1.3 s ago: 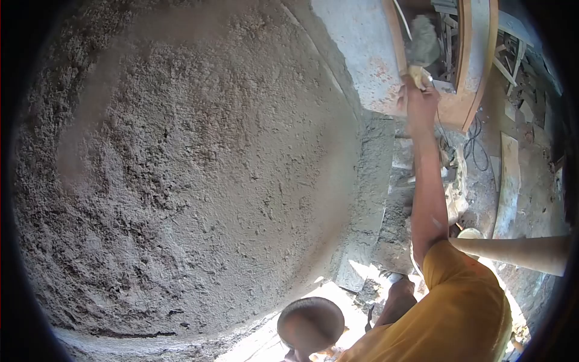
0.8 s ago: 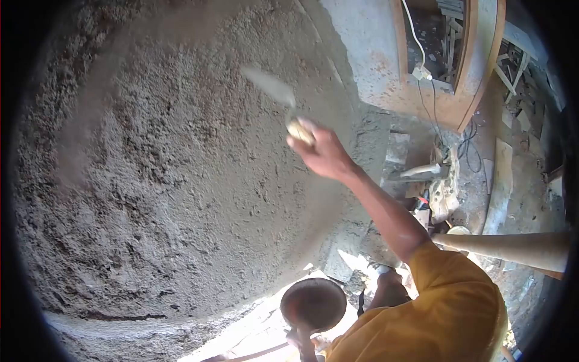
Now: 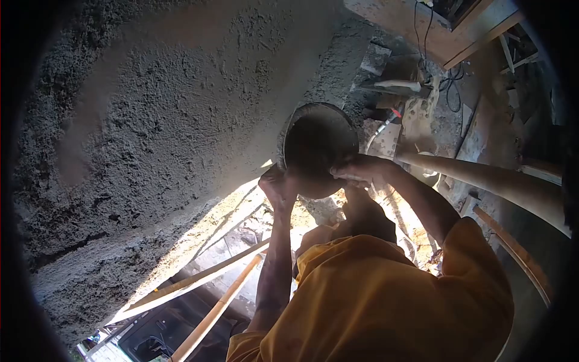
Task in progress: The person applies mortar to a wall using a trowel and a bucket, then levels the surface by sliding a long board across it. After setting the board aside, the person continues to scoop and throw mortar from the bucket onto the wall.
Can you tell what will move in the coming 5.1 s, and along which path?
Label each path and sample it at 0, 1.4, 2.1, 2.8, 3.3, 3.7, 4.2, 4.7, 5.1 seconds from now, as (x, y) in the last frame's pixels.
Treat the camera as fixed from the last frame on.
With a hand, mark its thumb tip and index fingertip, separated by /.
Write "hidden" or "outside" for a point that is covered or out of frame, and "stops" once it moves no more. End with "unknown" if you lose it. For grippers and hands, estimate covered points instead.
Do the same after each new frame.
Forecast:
steel trowel with wooden handle: (333, 169) hidden (313, 152) (287, 216) (364, 99) (385, 15) (281, 210) (305, 191) (283, 228)
mortar-coated reddish bucket: (319, 149) (260, 210) (299, 164) (280, 200) (266, 228) (253, 247) (270, 207) (271, 211) (278, 203)
left hand: (290, 164)/(287, 174) (258, 202)/(263, 207) (274, 180)/(268, 178) (253, 220)/(257, 224) (251, 250)/(254, 252) (242, 261)/(246, 265) (252, 225)/(252, 234) (250, 223)/(237, 209) (249, 222)/(254, 220)

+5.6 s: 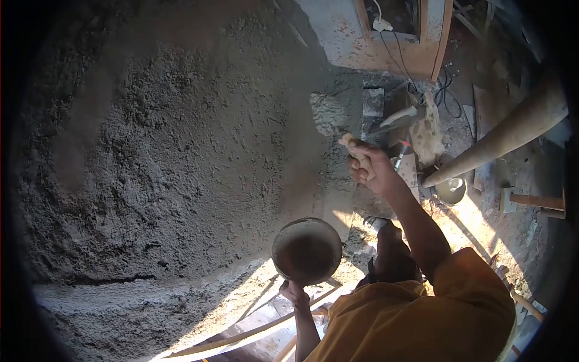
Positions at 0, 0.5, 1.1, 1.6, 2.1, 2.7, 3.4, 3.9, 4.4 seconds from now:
steel trowel with wooden handle: (339, 129) (280, 96) (310, 218) (303, 187) (306, 221) (331, 117) (301, 230) (309, 223) (303, 234)
mortar-coated reddish bucket: (307, 251) (302, 276) (306, 221) (289, 212) (298, 211) (306, 230) (309, 266) (306, 231) (282, 258)
left hand: (294, 275)/(298, 277) (297, 298)/(304, 305) (291, 240)/(288, 243) (280, 228)/(264, 222) (281, 233)/(277, 229) (293, 250)/(297, 256) (300, 281)/(307, 293) (286, 249)/(281, 249) (269, 276)/(263, 269)
right hand: (356, 145)/(346, 144) (300, 118)/(301, 111) (336, 231)/(325, 223) (316, 207)/(320, 196) (327, 226)/(325, 232) (352, 126)/(341, 130) (320, 244)/(313, 234) (335, 249)/(324, 237) (312, 253)/(318, 246)

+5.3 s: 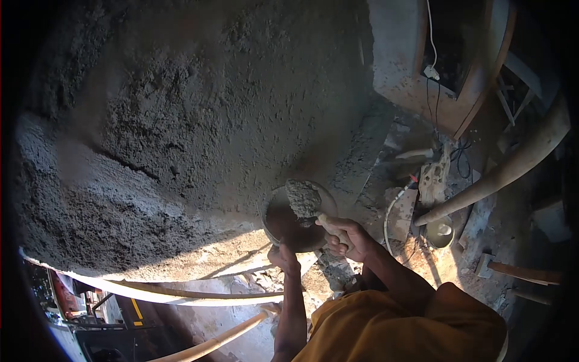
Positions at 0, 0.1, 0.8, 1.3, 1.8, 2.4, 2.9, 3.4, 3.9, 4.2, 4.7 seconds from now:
steel trowel with wooden handle: (313, 210) (324, 174) (287, 160) (305, 214) (302, 224) (311, 232) (330, 200) (322, 215) (364, 116) (419, 79) (350, 15)
mortar-coated reddish bucket: (297, 219) (297, 223) (279, 260) (294, 218) (291, 215) (296, 219) (297, 213) (324, 194) (317, 192) (288, 247) (289, 246)
left hand: (282, 237)/(288, 241) (280, 246)/(286, 249) (270, 278)/(278, 284) (273, 236)/(272, 243) (268, 230)/(268, 230) (274, 233)/(273, 228) (275, 225)/(271, 215) (297, 219)/(300, 218) (301, 207)/(305, 211) (286, 232)/(288, 236) (285, 240)/(290, 247)
right hand: (334, 218)/(321, 222) (349, 192)/(334, 192) (306, 192)/(301, 170) (330, 242)/(323, 230) (324, 238)/(313, 221) (323, 249)/(320, 230) (329, 214)/(339, 218) (338, 221)/(338, 232) (379, 136)/(366, 135) (415, 87)/(412, 86) (346, 37)/(349, 30)

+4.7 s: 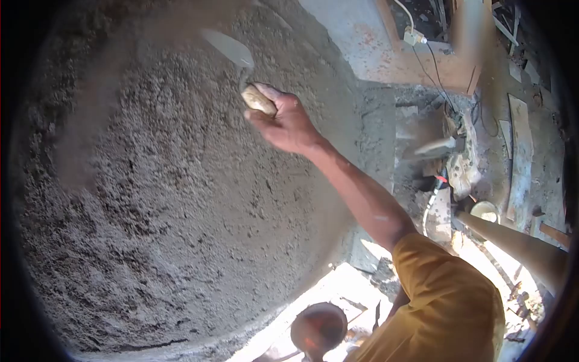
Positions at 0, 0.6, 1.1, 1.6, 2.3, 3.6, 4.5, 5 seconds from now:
steel trowel with wooden handle: (242, 68) (329, 306) (323, 350) (308, 350) (329, 358) (313, 325) (434, 67) (308, 244)
mortar-coated reddish bucket: (318, 329) (338, 278) (315, 331) (306, 344) (313, 335) (323, 301) (315, 345) (328, 336)
left hand: (312, 325)/(320, 328) (315, 314)/(316, 314) (301, 361)/(302, 360) outside outside/(295, 361) (303, 335)/(313, 332) (319, 337)/(323, 337) (325, 343)/(329, 342)
right hand: (256, 116)/(257, 93) (345, 318)/(341, 305) (336, 359)/(335, 348) (323, 357)/(316, 349) outside/(337, 357) (344, 337)/(327, 332) (390, 87)/(396, 93) (323, 263)/(323, 254)

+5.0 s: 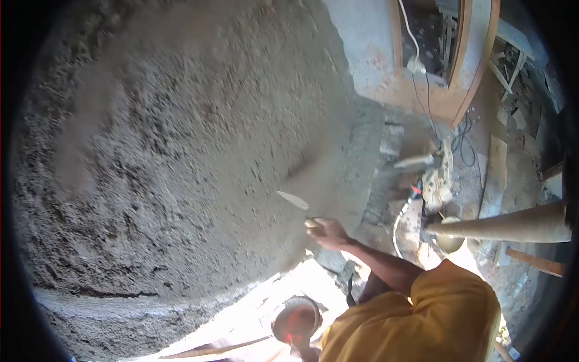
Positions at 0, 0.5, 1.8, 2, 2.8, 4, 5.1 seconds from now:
steel trowel with wooden handle: (301, 208) (423, 252) hidden hidden hidden hidden hidden
mortar-coated reddish bucket: (297, 321) (305, 336) (340, 312) (340, 312) (340, 312) hidden hidden
long straight screed board: (217, 349) (217, 349) (217, 349) (217, 349) (167, 359) (242, 201) (151, 152)
left hand: (295, 325)/(298, 326) (303, 350)/(306, 349) (314, 340)/(316, 341) (247, 356)/(246, 360) outside/(245, 360) (246, 342)/(247, 323) (160, 300)/(160, 304)
right hand: (313, 228)/(313, 220) (422, 263)/(425, 271) (375, 289)/(378, 280) (388, 278)/(392, 275) outside (208, 327)/(216, 280) (146, 50)/(169, 55)

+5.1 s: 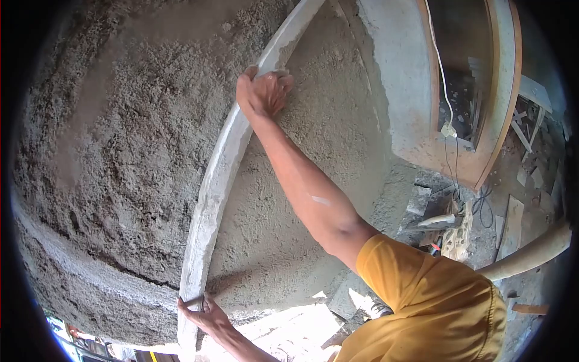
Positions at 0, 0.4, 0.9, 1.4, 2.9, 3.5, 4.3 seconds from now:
long straight screed board: (226, 158) (263, 184) (273, 180) (268, 191) (308, 199) (314, 212) (325, 238)
left hand: (187, 295)/(179, 300) (202, 297)/(199, 298) (207, 296)/(206, 296) (203, 309)/(205, 308) (236, 314)/(244, 312) (236, 319)/(244, 313) (260, 312)/(266, 308)
right hand: (256, 69)/(269, 81) (285, 101)/(296, 109) (292, 103)/(309, 103) (277, 118)/(292, 119) (309, 154)/(323, 156) (314, 176)/(329, 173) (335, 186)/(338, 191)

